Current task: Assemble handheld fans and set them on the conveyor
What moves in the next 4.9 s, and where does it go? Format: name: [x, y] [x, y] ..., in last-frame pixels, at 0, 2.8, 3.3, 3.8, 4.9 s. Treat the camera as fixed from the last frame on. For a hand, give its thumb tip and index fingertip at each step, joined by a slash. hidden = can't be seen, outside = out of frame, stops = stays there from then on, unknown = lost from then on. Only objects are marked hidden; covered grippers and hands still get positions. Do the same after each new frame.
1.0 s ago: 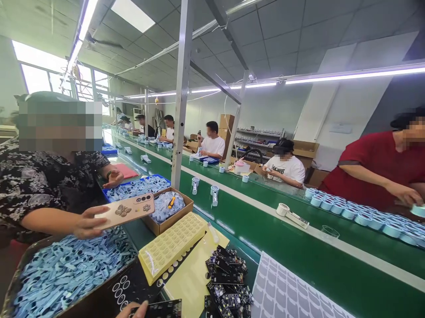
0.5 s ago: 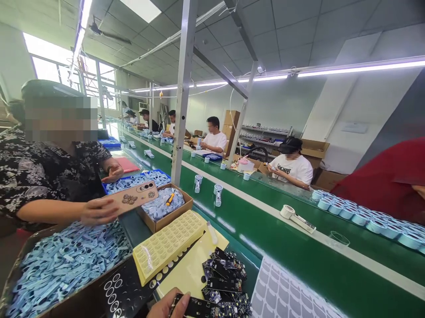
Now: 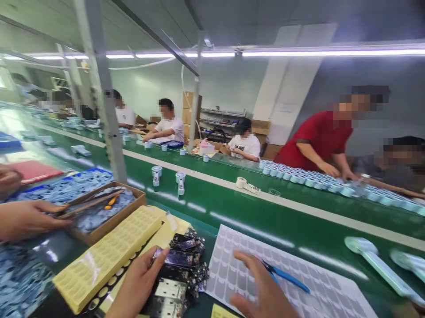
bunch of black circuit boards: [178, 272] [160, 281] [254, 277] [374, 271] outside

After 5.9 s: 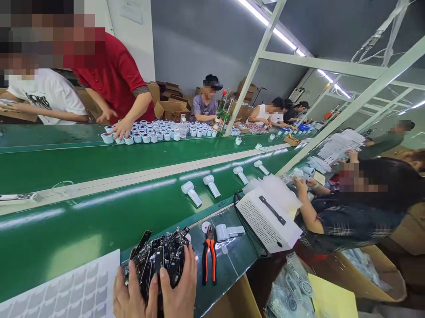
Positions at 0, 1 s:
bunch of black circuit boards: [163, 262] [162, 279]
small cardboard box of circuit boards: [156, 276] [158, 295]
left hand: [147, 279]/[129, 264] [128, 286]/[146, 267]
right hand: [165, 273]/[184, 249] [189, 265]/[192, 255]

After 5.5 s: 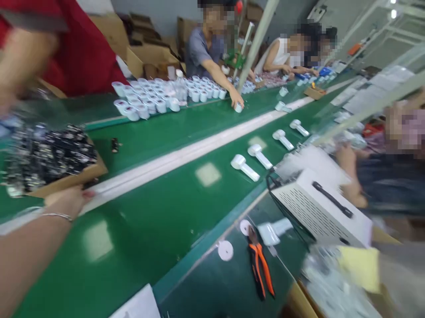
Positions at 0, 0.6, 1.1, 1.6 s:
small cardboard box of circuit boards: hidden [41, 171] [14, 175] [9, 183]
loose black circuit board: hidden [122, 152] [88, 142] hidden

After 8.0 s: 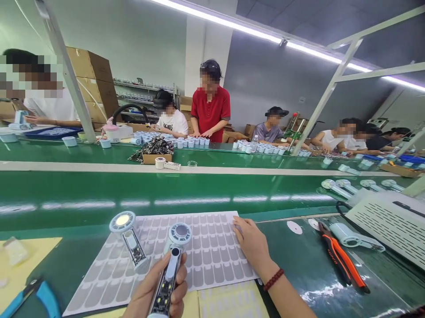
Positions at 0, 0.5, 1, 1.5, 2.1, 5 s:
small gray sticker: hidden hidden hidden [219, 236] [165, 302] outside
right hand: [237, 226]/[231, 219] [237, 226]/[232, 216] [236, 225]/[230, 216] [225, 232]/[225, 222] [163, 311]/[177, 266] outside

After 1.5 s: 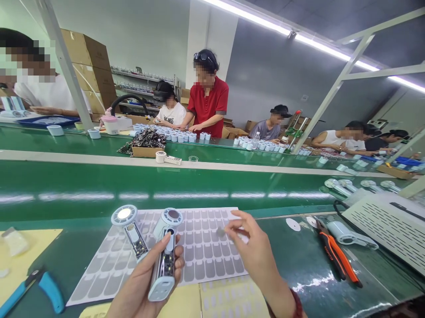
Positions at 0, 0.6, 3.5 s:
small gray sticker: [221, 231] [171, 296] outside
right hand: [228, 228]/[227, 218] [169, 304]/[181, 261] outside

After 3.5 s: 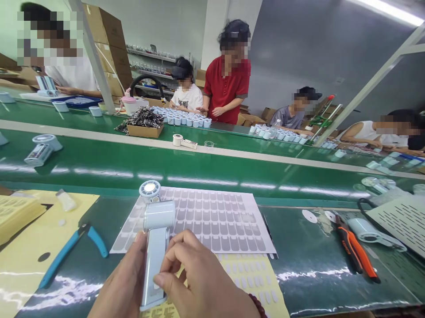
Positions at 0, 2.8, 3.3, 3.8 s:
light blue handheld fan: [150, 193] hidden [110, 266] [130, 271]
right hand: [162, 284]/[165, 284] [254, 217]/[248, 207] unknown

